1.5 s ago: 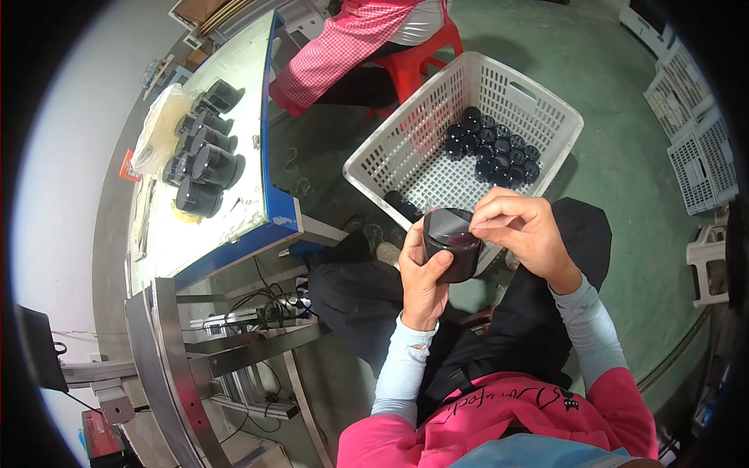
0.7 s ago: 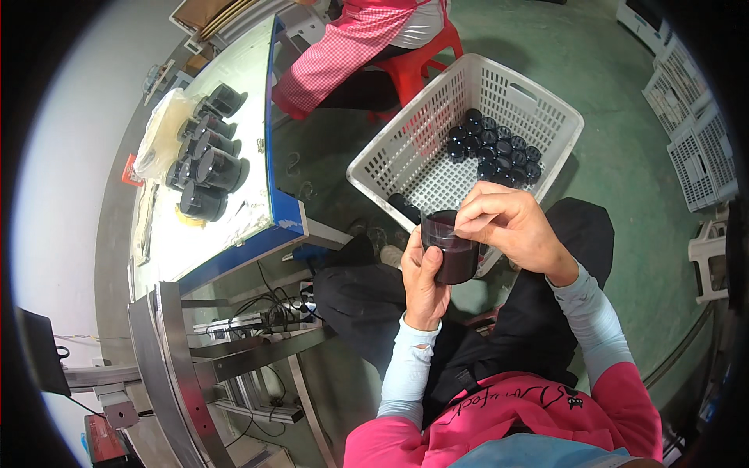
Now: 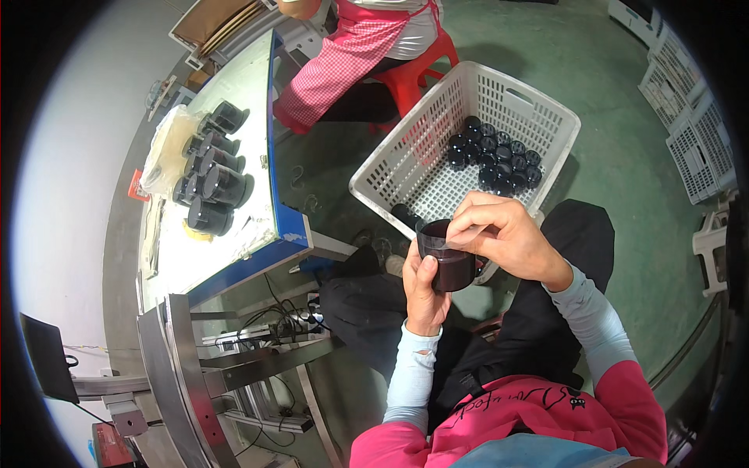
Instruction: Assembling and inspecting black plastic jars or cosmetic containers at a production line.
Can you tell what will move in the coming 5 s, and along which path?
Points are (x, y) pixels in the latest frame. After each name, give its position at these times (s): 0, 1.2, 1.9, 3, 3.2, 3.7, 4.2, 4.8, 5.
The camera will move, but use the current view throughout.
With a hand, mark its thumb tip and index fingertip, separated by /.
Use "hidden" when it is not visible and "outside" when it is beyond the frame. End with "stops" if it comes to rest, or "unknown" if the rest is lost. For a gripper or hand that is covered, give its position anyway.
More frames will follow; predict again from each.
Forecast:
black plastic jar: (446, 255) (278, 191) (243, 132) (240, 127) (240, 127) (240, 127) (240, 115) (235, 99) (241, 98)
black plastic jar: (226, 185) (226, 185) (226, 185) (226, 185) (229, 176) (231, 164) (223, 138) (218, 119) (221, 115)
clear plastic shrink band: (440, 242) (513, 181) (518, 190) (515, 196) (514, 191) (287, 117) (251, 107) (255, 101) (282, 105)
left hand: (426, 255)/(439, 230) (310, 194)/(283, 180) (264, 119)/(242, 133) (251, 186)/(211, 174) (252, 180)/(205, 183) (259, 161)/(229, 168) (254, 140)/(226, 144) (242, 114)/(214, 139) (237, 126)/(214, 143)
right hand: (461, 241)/(454, 238) (504, 199)/(500, 194) (515, 204)/(512, 201) (513, 204)/(509, 203) (510, 199)/(506, 197) (283, 138)/(283, 112) (254, 124)/(258, 104) (258, 109)/(256, 95) (277, 113)/(275, 104)

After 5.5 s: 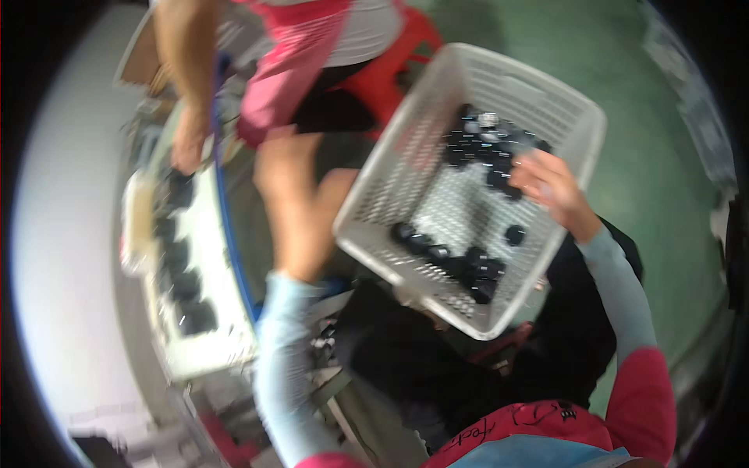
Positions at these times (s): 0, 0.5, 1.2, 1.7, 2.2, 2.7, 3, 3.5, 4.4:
black plastic jar: (195, 316) (195, 316) (186, 266) (181, 230) (171, 220) (165, 218) stops
black plastic jar: (184, 285) (184, 285) (184, 285) (165, 252) (161, 242) stops
clear plastic shrink band: (523, 157) (520, 156) (514, 159) (512, 162) (506, 164) (502, 168) (500, 163) (501, 163) (505, 181)
yellowish bundle of shrink bands: (183, 323) (183, 323) (183, 323) (183, 323) (183, 323) (183, 323) (183, 323) (183, 330) (272, 292)
left hand: (334, 182)/(297, 142) (219, 334)/(181, 343) (199, 267)/(194, 267) (190, 230)/(190, 238) (183, 216)/(181, 227) (180, 210)/(176, 225) (199, 230)/(174, 236) (197, 323)/(191, 325) (309, 294)/(297, 268)
right hand: (524, 159)/(514, 166) (520, 164)/(514, 173) (517, 166)/(513, 175) (514, 169)/(512, 178) (509, 172)/(508, 180) (505, 174)/(505, 184) (504, 171)/(502, 180) (503, 171)/(501, 179) (502, 186)/(496, 189)

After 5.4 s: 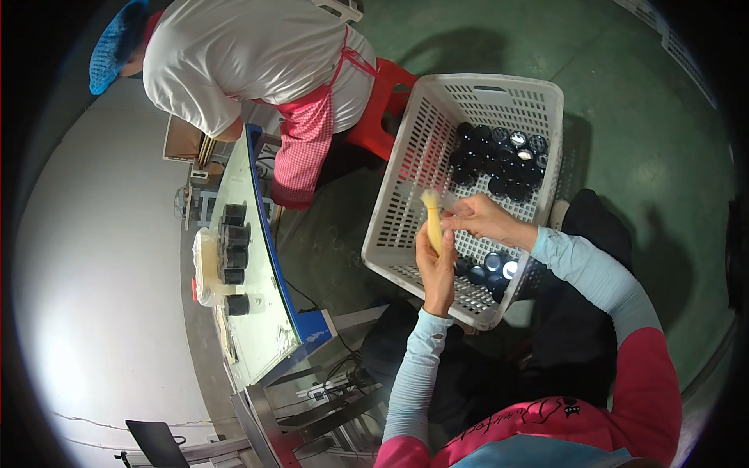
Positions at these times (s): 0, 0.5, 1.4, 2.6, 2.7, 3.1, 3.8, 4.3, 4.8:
clear plastic shrink band: (449, 208) (458, 218) hidden (452, 191) (452, 194) (448, 231) hidden hidden hidden
yellowish bundle of shrink bands: (434, 221) (443, 237) (449, 237) (410, 255) (421, 253) (437, 252) (431, 256) (428, 260) (418, 263)
left hand: (445, 229)/(445, 223) (440, 236)/(449, 232) (452, 248)/(442, 227) (416, 256)/(407, 231) (426, 254)/(417, 232) (445, 249)/(435, 230) (433, 241)/(444, 239) (428, 243)/(437, 238) (413, 244)/(428, 244)
right hand: (445, 225)/(446, 225) (450, 233)/(455, 232) (458, 241)/(463, 246) (446, 211)/(445, 213) (442, 214)/(442, 213) (451, 231)/(446, 223) (447, 236)/(449, 232) (457, 239)/(449, 233) (450, 225)/(450, 219)

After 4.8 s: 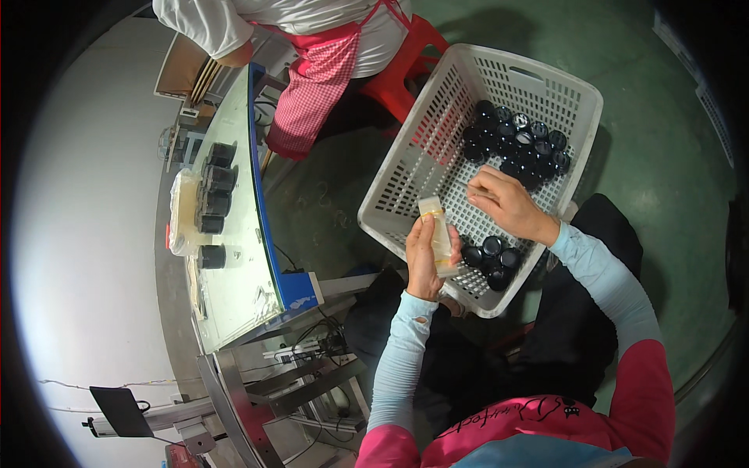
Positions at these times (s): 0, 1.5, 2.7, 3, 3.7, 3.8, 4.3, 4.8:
yellowish bundle of shrink bands: (438, 235) (443, 222) (456, 232) (453, 231) (457, 231) (451, 231) (452, 229) (454, 225)
clear plastic shrink band: hidden hidden hidden hidden hidden (466, 199) (473, 183) (475, 191)
left hand: (428, 213)/(443, 216) (440, 212)/(449, 215) (453, 206)/(462, 214) (447, 208)/(459, 212) (448, 209)/(463, 219) (443, 209)/(460, 219) (451, 213)/(461, 222) (462, 218)/(459, 222)
right hand: (474, 200)/(476, 194) (466, 215)/(461, 208) (484, 237)/(483, 231) (476, 221)/(481, 212) (468, 215)/(474, 201) (467, 214)/(471, 196) (464, 207)/(468, 198) (467, 217)/(476, 211)

